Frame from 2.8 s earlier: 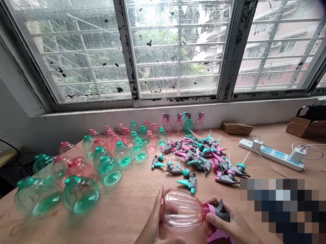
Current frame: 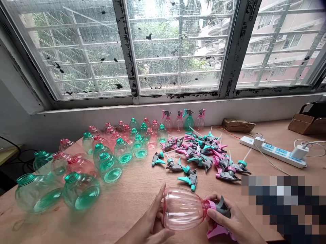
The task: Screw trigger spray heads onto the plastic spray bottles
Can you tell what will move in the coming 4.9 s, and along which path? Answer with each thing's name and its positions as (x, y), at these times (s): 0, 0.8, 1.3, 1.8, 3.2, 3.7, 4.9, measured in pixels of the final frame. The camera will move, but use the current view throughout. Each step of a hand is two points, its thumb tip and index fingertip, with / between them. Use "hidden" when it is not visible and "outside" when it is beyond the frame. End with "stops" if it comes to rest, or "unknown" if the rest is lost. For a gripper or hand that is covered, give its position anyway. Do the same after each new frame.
left hand: (170, 232)/(163, 185) (174, 240)/(162, 186) (174, 242)/(162, 185) (173, 239)/(161, 186) (174, 242)/(164, 188) (174, 240)/(163, 188) (173, 243)/(163, 187)

